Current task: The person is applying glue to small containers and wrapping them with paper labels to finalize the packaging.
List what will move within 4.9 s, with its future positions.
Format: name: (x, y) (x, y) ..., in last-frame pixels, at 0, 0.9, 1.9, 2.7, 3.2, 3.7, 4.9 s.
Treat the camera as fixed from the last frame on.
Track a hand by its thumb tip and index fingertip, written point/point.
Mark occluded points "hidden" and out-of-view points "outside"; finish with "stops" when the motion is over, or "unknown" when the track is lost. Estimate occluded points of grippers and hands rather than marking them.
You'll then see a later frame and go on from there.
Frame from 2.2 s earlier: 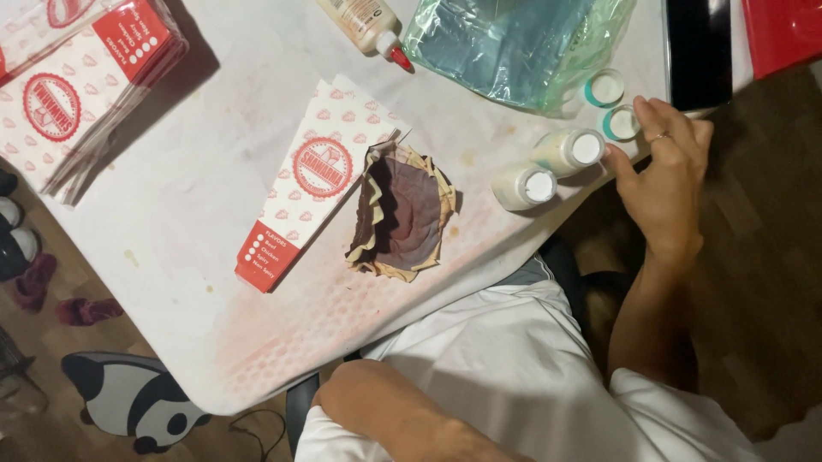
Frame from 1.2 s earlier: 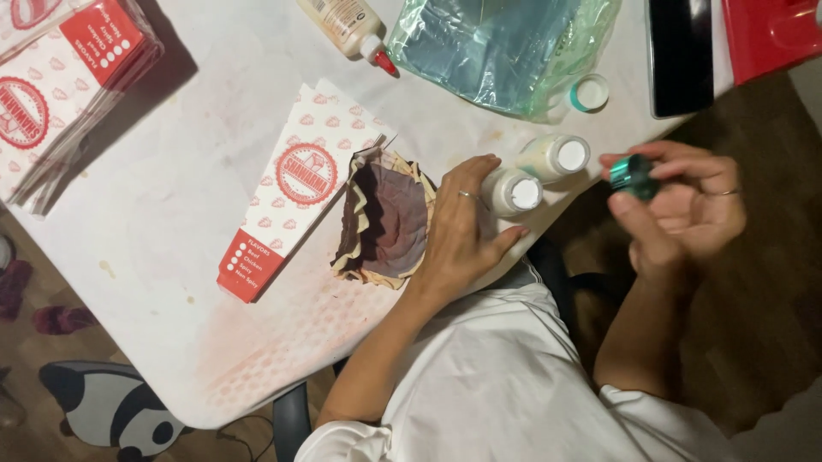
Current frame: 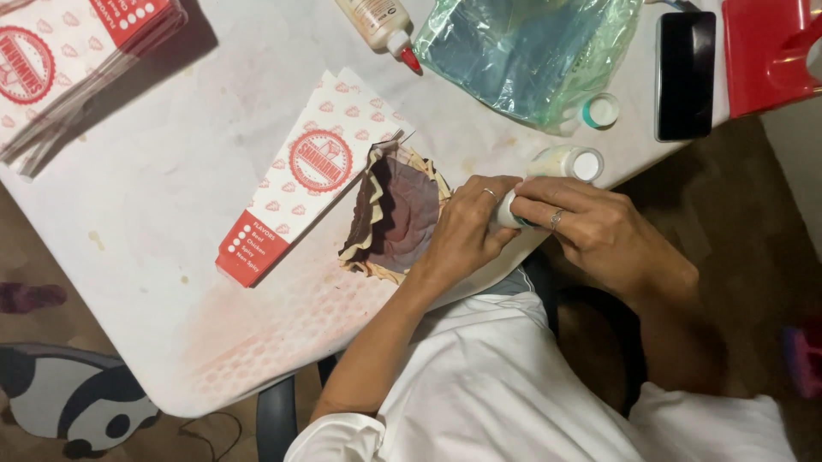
small white bottle: (509, 209) (516, 205) (500, 208) (499, 215) outside hidden outside
small white bottle: (564, 164) (564, 164) (564, 164) (564, 164) (567, 166) (562, 170) (542, 172)
teal bottle cap: (524, 213) (527, 206) (540, 206) (556, 211) outside hidden hidden
teal bottle cap: (600, 112) (600, 112) (600, 112) (600, 112) (600, 112) (600, 112) (567, 158)
left hand: (526, 228)/(518, 183) (508, 220)/(515, 180) (524, 229)/(520, 182) (551, 233)/(523, 189) (602, 191)/(571, 121) (587, 177)/(571, 133) (564, 181)/(560, 141)
right hand: (566, 217)/(515, 206) (503, 231)/(550, 203) (529, 223)/(515, 199) (529, 226)/(531, 195) outside unknown

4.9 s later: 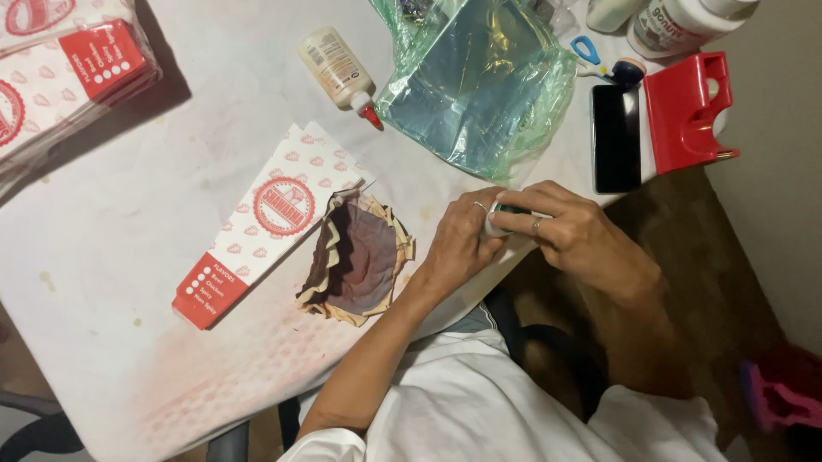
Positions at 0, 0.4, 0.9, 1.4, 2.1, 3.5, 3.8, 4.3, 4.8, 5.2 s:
small white bottle: (495, 221) (496, 219) (496, 221) (495, 221) (493, 222) (576, 19) stops
teal bottle cap: (509, 213) (509, 217) (509, 215) (507, 216) (507, 220) outside stops
green plastic bag of bluish sheets: (478, 87) (478, 87) (478, 87) (478, 87) (478, 87) (472, 8) outside outside outside outside
green bag with colorful packet: (411, 13) (411, 13) (411, 13) (411, 13) (411, 13) (411, 13) (411, 13) (411, 13) (368, 45) (372, 47)
left hand: (511, 231)/(507, 196) (515, 237)/(500, 202) (515, 234)/(504, 204) (520, 236)/(498, 210) (524, 235)/(510, 193) (478, 78)/outside outside outside outside outside
right hand: (515, 225)/(493, 217) (504, 251)/(491, 199) (515, 227)/(491, 216) (499, 236)/(502, 208) (505, 238)/(489, 202) (586, 13)/outside outside (430, 25)/outside (349, 11)/outside (437, 22)/outside

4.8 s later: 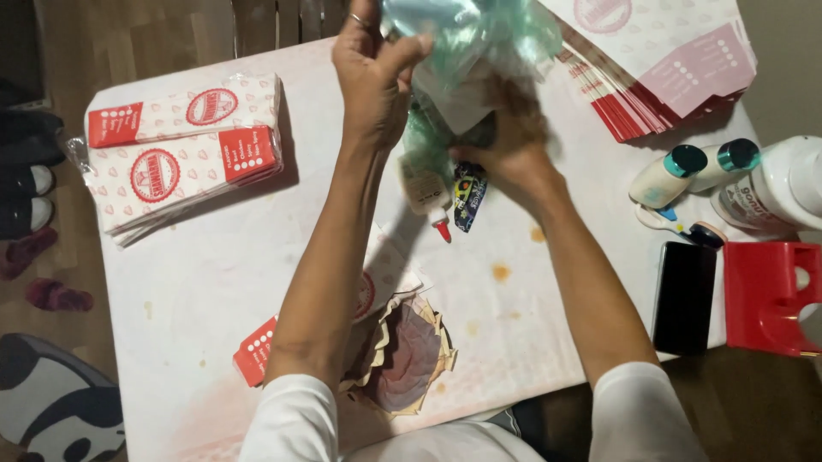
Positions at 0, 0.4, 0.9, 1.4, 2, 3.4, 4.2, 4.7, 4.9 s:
green plastic bag of bluish sheets: (456, 23) (455, 74) (449, 68) stops
clear plastic bag of white sheets: (469, 90) (496, 126) stops
round ruffled cloth pad: (405, 353) (405, 353) (405, 353) (382, 365) (507, 306) (486, 252) (356, 123) stops
glue bottle with red tip: (425, 190) (425, 190) (425, 190) (425, 190) (425, 190) (300, 205) (380, 268) (630, 257) (708, 229)
small stack of folded red-and-white paper sleeves: (360, 290) (360, 290) (328, 307) (334, 309) (326, 318) (304, 316) (304, 316) (304, 316) (324, 313)
left hand: (429, 52)/outside (391, 113)/(391, 74) (330, 334)/(312, 271) (342, 357)/(304, 292) (334, 366)/(307, 296) (309, 214)/(306, 193) (385, 288)/(387, 257) (345, 333)/(315, 265) (345, 347)/(308, 278)
right hand: (447, 150)/(490, 94) (522, 170)/(537, 141) (440, 315)/(436, 293) (405, 365)/(418, 352) (474, 343)/(503, 293) (474, 281)/(480, 242) (382, 281)/(388, 248) (609, 257)/(641, 250) (702, 229)/(727, 228)

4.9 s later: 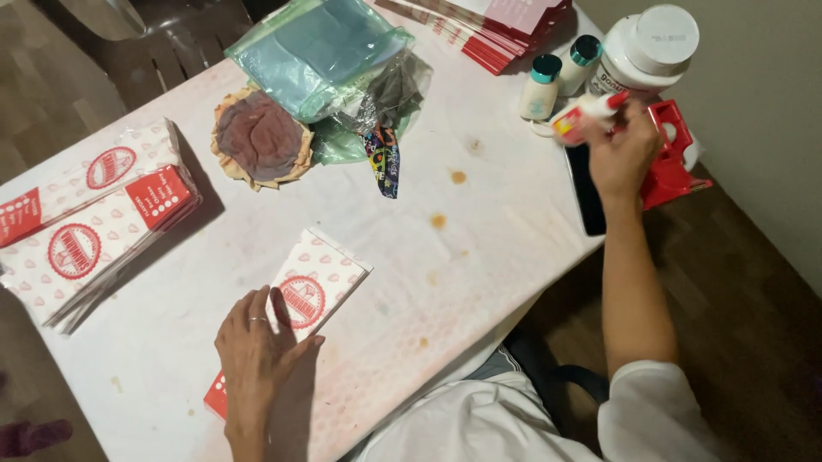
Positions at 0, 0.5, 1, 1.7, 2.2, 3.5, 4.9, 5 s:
small white bottle: (575, 71) (575, 71) hidden hidden hidden hidden outside outside
small white bottle: (539, 94) (539, 94) (535, 77) (546, 87) stops
teal bottle cap: (586, 50) (586, 50) hidden hidden hidden hidden outside outside
teal bottle cap: (546, 68) (546, 68) (554, 48) (545, 54) (537, 60) stops
glue bottle with red tip: (584, 118) (589, 94) (582, 103) stops
small stack of folded red-and-white paper sleeves: (290, 314) (265, 312) stops
bunch of unfolded printed paper wrappers: (501, 10) (501, 10) (501, 10) (501, 10) outside hidden (399, 295) (394, 295)
left hand: (321, 338)/(264, 289) (320, 331)/(270, 292) (318, 331)/(271, 293) (321, 330)/(264, 284) (316, 331)/(261, 282) (414, 277)/(384, 236) (359, 360)/(355, 354) (347, 361)/(342, 352)
right hand: (579, 120)/(595, 110) (582, 97)/(612, 81) (532, 69)/(550, 40) (520, 53)/(535, 20) (521, 25)/(528, 9) unknown

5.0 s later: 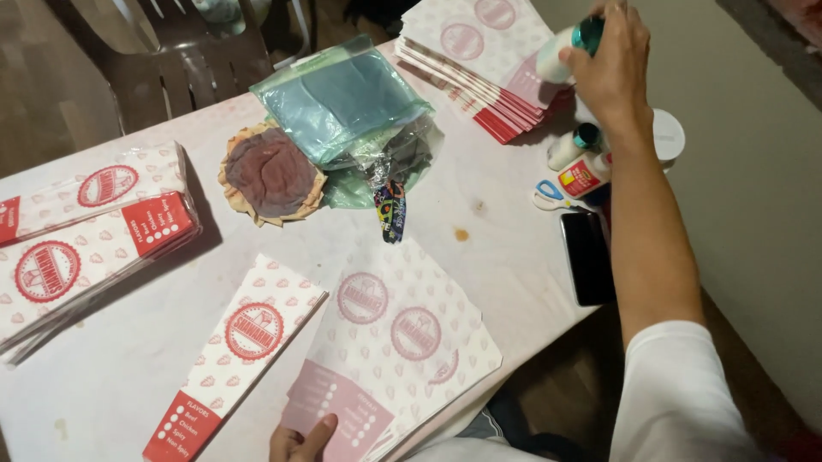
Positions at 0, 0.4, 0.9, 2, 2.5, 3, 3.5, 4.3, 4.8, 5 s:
bunch of unfolded printed paper wrappers: (389, 346) (384, 336) (378, 364) (408, 373) (418, 387) (422, 438) (418, 391) (423, 422) (420, 402) (419, 418)
left hand: (334, 416)/(328, 404) (335, 402)/(327, 391) (326, 431)/(312, 411) (318, 444)/(295, 444) outside/(279, 438) outside (337, 445)/(308, 442) (346, 461)/(308, 452) (347, 447)/(322, 449) (346, 453)/(319, 451)
right hand: (561, 54)/(591, 20) (529, 69)/(540, 66) (465, 320)/(462, 300) (471, 359)/(479, 342) (460, 382)/(479, 333) (474, 386)/(477, 364) (468, 379)/(482, 349) (467, 401)/(475, 370) (464, 383)/(482, 364) (469, 427)/(512, 346)

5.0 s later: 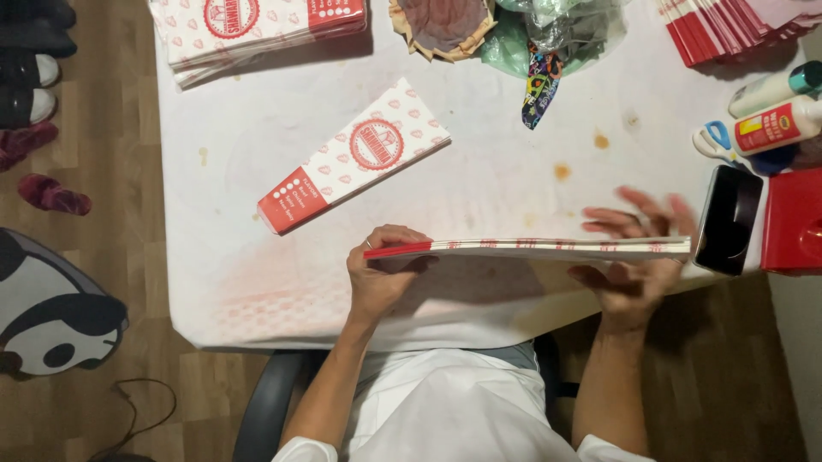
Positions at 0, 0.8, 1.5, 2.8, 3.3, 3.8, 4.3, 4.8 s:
bunch of unfolded printed paper wrappers: (524, 249) (519, 240) (526, 240) (513, 223) (515, 219) (517, 203) (507, 214) (498, 209)
left hand: (435, 259)/(416, 244) (435, 256)/(415, 245) (426, 254)/(415, 247) (427, 241)/(417, 236) (432, 244)/(418, 239) (444, 230)/(431, 223) (467, 285)/(459, 266) (464, 277)/(459, 268)
right hand: (569, 277)/(663, 206) (565, 226)/(581, 218) (585, 256)/(608, 202) (573, 232)/(585, 217) (567, 226)/(605, 201) (579, 217)/(610, 216) (557, 217)/(572, 206) (534, 244)/(550, 231)

